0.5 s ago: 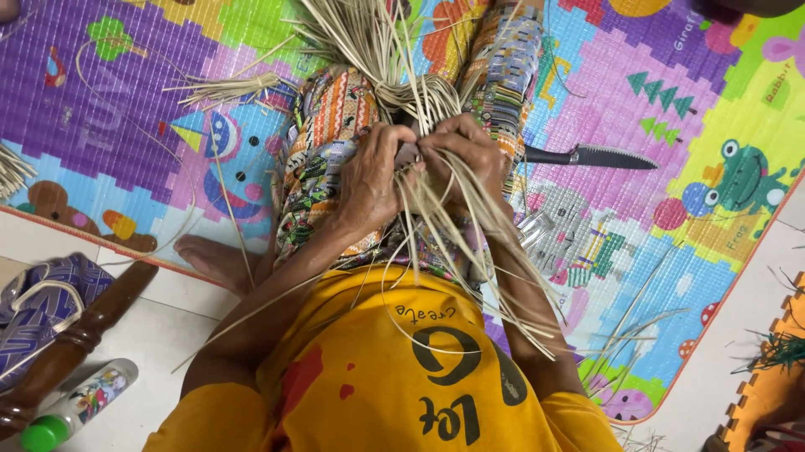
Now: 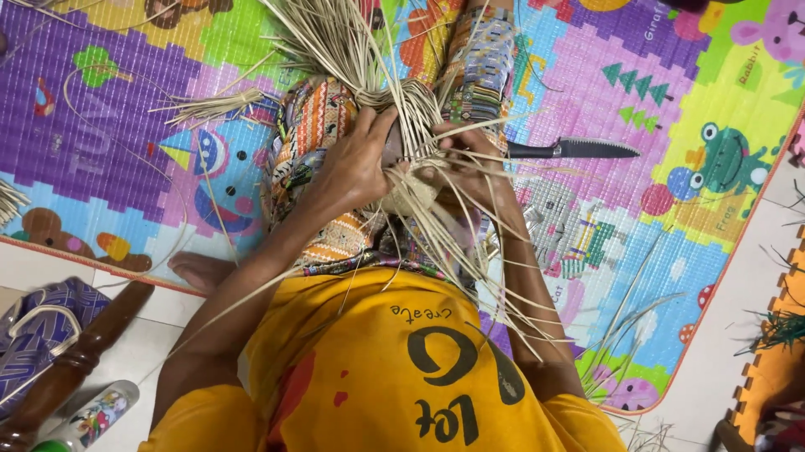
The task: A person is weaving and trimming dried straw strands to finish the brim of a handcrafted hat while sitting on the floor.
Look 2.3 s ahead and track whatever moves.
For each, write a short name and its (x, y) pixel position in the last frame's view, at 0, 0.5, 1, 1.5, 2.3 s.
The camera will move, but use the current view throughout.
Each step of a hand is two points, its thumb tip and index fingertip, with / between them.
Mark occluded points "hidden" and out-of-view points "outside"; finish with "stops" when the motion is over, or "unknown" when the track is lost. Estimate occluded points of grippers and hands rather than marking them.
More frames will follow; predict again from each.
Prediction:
left hand: (366, 165)/(391, 105) (397, 170)/(381, 104) (400, 155)/(431, 119) (407, 161)/(400, 163) (412, 164)/(407, 151)
right hand: (422, 173)/(432, 134) (410, 168)/(417, 128) (409, 174)/(407, 158) (417, 185)/(418, 178) (421, 148)/(431, 139)

